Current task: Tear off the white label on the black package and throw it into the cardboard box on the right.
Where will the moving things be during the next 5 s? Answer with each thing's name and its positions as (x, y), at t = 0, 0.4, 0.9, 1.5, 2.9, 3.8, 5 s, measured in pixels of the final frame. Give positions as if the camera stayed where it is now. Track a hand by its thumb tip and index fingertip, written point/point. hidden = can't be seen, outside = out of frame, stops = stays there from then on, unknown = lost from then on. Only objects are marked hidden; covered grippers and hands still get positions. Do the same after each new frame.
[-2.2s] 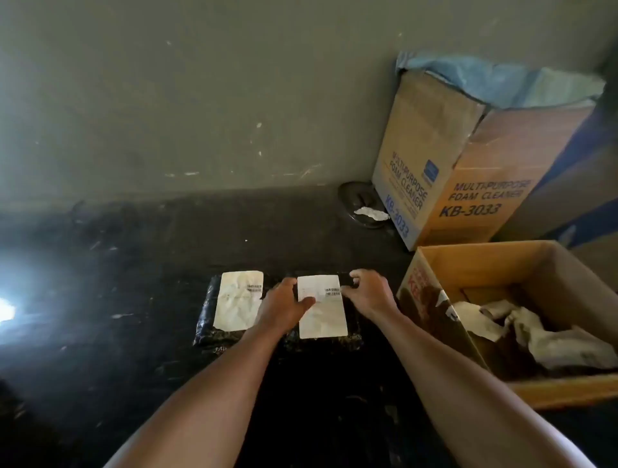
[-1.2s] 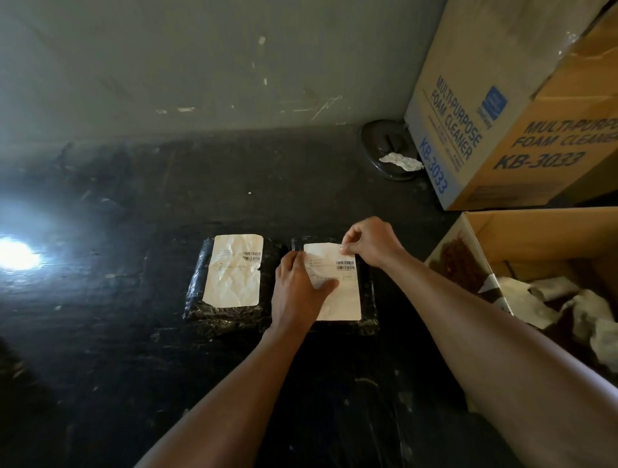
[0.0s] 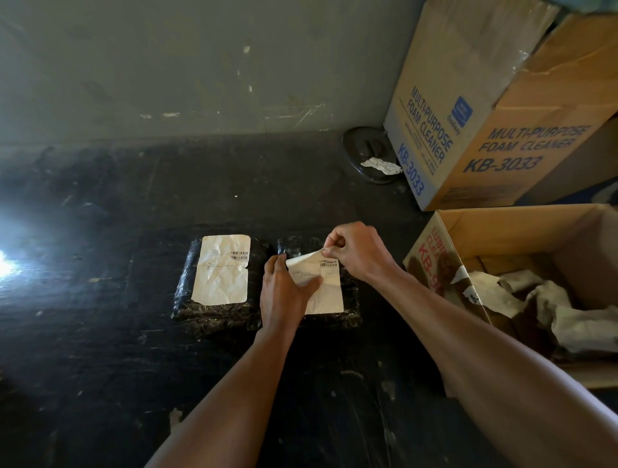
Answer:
white barcode label: (321, 281) (318, 283) (317, 285) (320, 285) (330, 292) (397, 211) (532, 327)
left hand: (320, 276)/(280, 251) (305, 291)/(283, 259) (310, 297)/(285, 259) (311, 305)/(300, 261) (304, 321)/(305, 266) (307, 310)/(305, 267) (538, 362)/(483, 269)
right hand: (325, 249)/(327, 250) (325, 246)/(327, 245) (322, 249)/(325, 247) (331, 248)/(333, 246) (342, 258)/(342, 253) (438, 181)/(445, 176) (558, 307)/(553, 308)

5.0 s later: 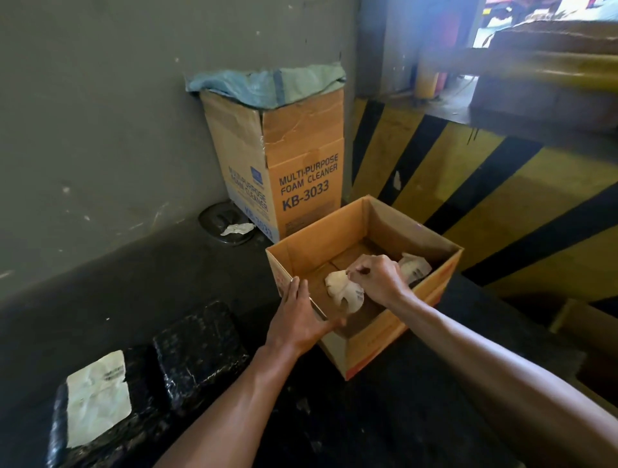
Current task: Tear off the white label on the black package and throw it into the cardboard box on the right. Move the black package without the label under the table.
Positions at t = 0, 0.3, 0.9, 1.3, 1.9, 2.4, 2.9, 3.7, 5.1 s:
white barcode label: (349, 295) (343, 302) (346, 323) (346, 323) (346, 323) (346, 323) (346, 323) hidden hidden
black plastic-wrapped package: (200, 352) (200, 352) (200, 352) (200, 352) (200, 352) (199, 349) (201, 351) (234, 449) outside
left hand: (347, 318)/(301, 274) (347, 319)/(300, 275) (342, 316)/(299, 274) (244, 306)/(206, 285) (200, 360)/(163, 342) (207, 371)/(166, 354) (204, 376)/(170, 358) outside outside
right hand: (352, 274)/(351, 277) (349, 285)/(349, 286) (348, 289)/(356, 279) (294, 279)/(317, 252) (204, 329)/(224, 296) (206, 357)/(228, 313) (203, 366)/(227, 314) outside/(261, 422) (255, 454)/(267, 400)

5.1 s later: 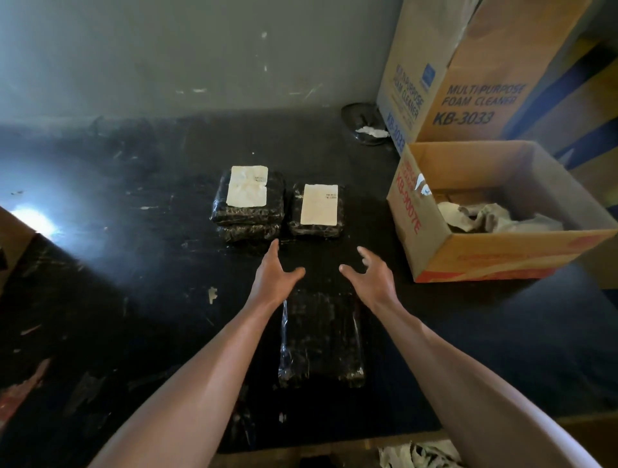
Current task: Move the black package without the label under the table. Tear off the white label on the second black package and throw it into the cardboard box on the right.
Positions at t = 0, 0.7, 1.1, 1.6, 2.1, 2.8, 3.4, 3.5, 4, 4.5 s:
left hand: (304, 268)/(275, 237) (320, 200)/(297, 179) (319, 209)/(297, 188) (325, 213)/(297, 191) (326, 213)/(297, 192) (330, 214)/(295, 193) (331, 214)/(295, 192) (328, 217)/(296, 194) (330, 219)/(299, 196) (322, 222)/(305, 199)
right hand: (341, 265)/(360, 245) (334, 190)/(342, 178) (331, 188)/(333, 181) (333, 184)/(332, 185) (332, 183)/(331, 186) (327, 185)/(326, 187) (325, 187)/(324, 190) (325, 186)/(325, 187) (323, 189)/(326, 188) (329, 182)/(330, 178)

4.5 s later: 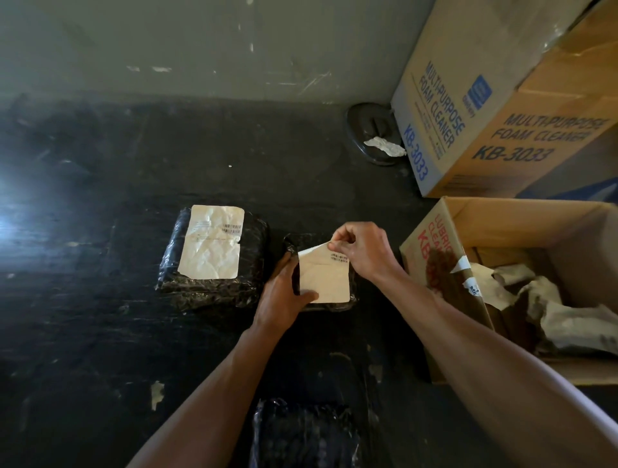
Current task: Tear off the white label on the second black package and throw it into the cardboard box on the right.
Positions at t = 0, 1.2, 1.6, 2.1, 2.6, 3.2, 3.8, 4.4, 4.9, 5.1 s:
white barcode label: (324, 273) (336, 276) (337, 279) (341, 279) (350, 281) (351, 287) (413, 214) (451, 243) outside outside
black plastic-wrapped package: (321, 272) (323, 268) (323, 267) (326, 269) (327, 266) (327, 263) (335, 275) (374, 318) stops
left hand: (315, 294)/(295, 256) (316, 302)/(303, 259) (316, 303)/(303, 262) (311, 305)/(307, 267) (316, 301)/(311, 264) (312, 305)/(311, 265) (314, 309)/(313, 268) (341, 291)/(330, 250) (489, 329)/(464, 264) (560, 359)/(510, 276)
right hand: (329, 245)/(333, 244) (345, 251)/(344, 249) (346, 251)/(346, 248) (355, 251)/(354, 247) (361, 258)/(360, 253) (363, 267)/(362, 262) (425, 171)/(435, 163) (475, 195)/(488, 183) outside outside

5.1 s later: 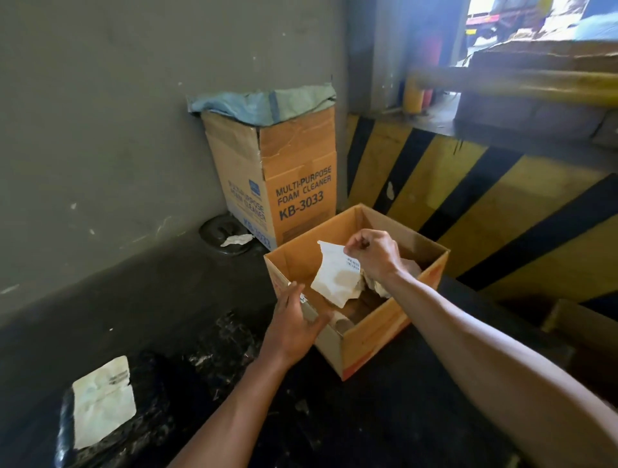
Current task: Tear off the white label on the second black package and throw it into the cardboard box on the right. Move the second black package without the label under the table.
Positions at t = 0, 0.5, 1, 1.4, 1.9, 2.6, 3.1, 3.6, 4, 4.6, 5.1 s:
white barcode label: (337, 274) (339, 303) (343, 314) (351, 301) (351, 301) (351, 301) (351, 301) (351, 301) hidden hidden hidden
black plastic-wrapped package: (220, 362) (220, 362) (220, 362) (220, 362) (220, 362) (219, 351) (227, 354) (236, 408) outside outside outside
left hand: (334, 307)/(302, 279) (341, 321)/(301, 285) (341, 321)/(301, 285) (318, 316)/(284, 289) (246, 321)/(212, 311) (212, 352)/(189, 356) (229, 372)/(187, 359) (234, 448)/(193, 408) outside outside outside
right hand: (347, 248)/(347, 250) (342, 281)/(343, 284) (336, 294)/(342, 290) (333, 292)/(341, 286) (287, 287)/(296, 269) (239, 330)/(250, 309) (226, 352)/(246, 318) (232, 427)/(260, 364) outside/(280, 444) outside outside

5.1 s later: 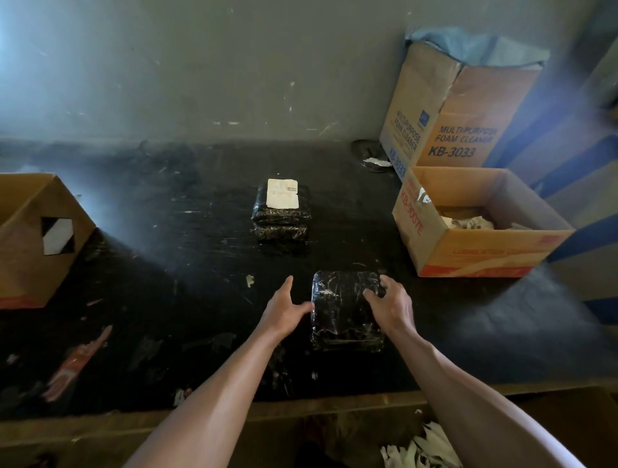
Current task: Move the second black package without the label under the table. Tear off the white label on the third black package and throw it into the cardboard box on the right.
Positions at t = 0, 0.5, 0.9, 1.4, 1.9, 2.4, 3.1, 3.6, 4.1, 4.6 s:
black plastic-wrapped package: (346, 307) (360, 321) stops
wrinkled white barcode label: (282, 193) (282, 193) (282, 193) (285, 200) (283, 194) (282, 192) (280, 190) (281, 188) (280, 185) (279, 175)
left hand: (318, 302)/(290, 273) (280, 226)/(266, 215) (274, 197)/(259, 189) (280, 190)/(260, 181) (281, 191)/(265, 184) (281, 190)/(261, 182) (272, 202)/(263, 189) (273, 205)/(262, 190) (272, 208)/(263, 190) (271, 212)/(265, 190)
right hand: (369, 290)/(379, 281) (312, 216)/(323, 205) (292, 189)/(299, 182) (290, 185)/(289, 185) (288, 178)/(288, 178) (287, 178)/(287, 177) (287, 173)/(286, 173) (289, 171)/(289, 171) (288, 168)/(288, 169) (290, 159)/(291, 160)

